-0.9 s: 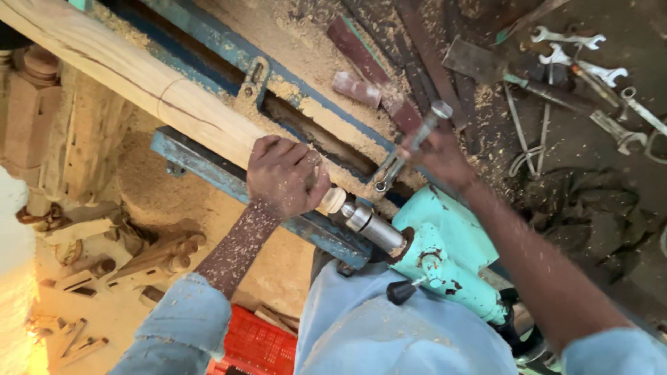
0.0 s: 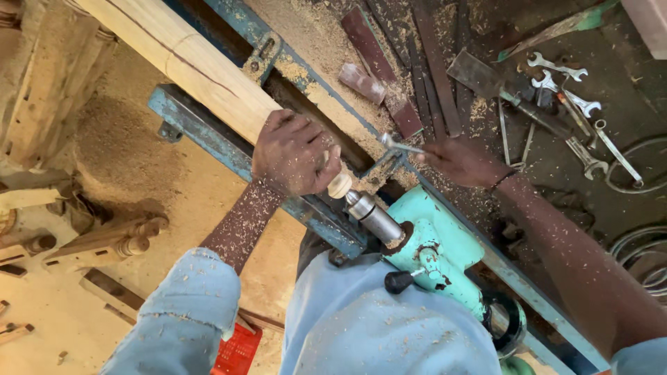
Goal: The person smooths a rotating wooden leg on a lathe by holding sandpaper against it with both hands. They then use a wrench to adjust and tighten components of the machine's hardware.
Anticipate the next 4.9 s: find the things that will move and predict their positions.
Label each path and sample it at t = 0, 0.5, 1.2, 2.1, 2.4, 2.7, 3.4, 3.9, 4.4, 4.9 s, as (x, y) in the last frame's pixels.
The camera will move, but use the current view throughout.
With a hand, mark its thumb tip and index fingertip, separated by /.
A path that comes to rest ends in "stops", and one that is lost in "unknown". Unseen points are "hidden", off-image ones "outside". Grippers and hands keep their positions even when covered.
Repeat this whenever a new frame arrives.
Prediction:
silver ring wrench: (409, 148) (429, 167) (421, 168) hidden hidden hidden (412, 111) (418, 115) stops
left hand: (335, 147)/(325, 146) (336, 147)/(326, 145) (335, 148)/(328, 144) (347, 150)/(336, 146) (347, 155)/(335, 149) (345, 153)/(335, 144) (247, 134)/(255, 112) (226, 134)/(212, 101) (225, 144)/(209, 112) (174, 178)/(178, 160)
right hand: (423, 158)/(426, 161) (403, 172)/(415, 174) (454, 149)/(460, 158) (307, 159)/(308, 156) (334, 179)/(330, 173) (338, 182)/(332, 173) (431, 128)/(428, 119) (292, 176)/(313, 143) (312, 154)/(332, 173) (274, 177)/(290, 146)

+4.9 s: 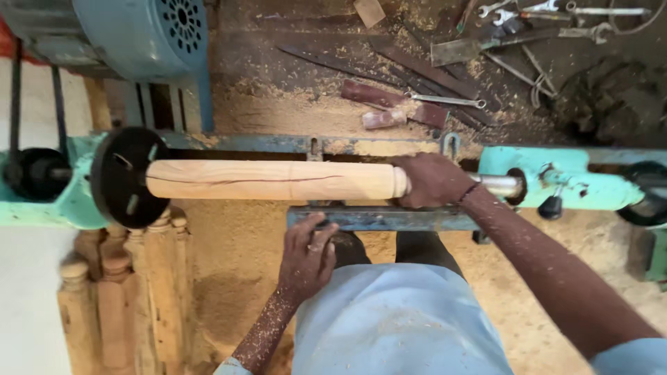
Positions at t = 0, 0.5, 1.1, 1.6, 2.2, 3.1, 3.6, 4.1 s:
blue metal lathe tool rest: (386, 219) (386, 219) (386, 219) (407, 223) (404, 232) (405, 226) (403, 232) (400, 227)
left hand: (329, 245)/(330, 224) (315, 270)/(323, 260) (301, 203)/(301, 195) (337, 173)/(326, 165) (340, 175)/(318, 171) (338, 170)/(326, 170) stops
right hand: (397, 200)/(393, 172) (400, 193)/(398, 162) (482, 214)/(487, 205) (466, 184)/(482, 180) (451, 188)/(478, 190) (451, 184)/(466, 197) (449, 190)/(470, 199) (454, 182)/(478, 187)

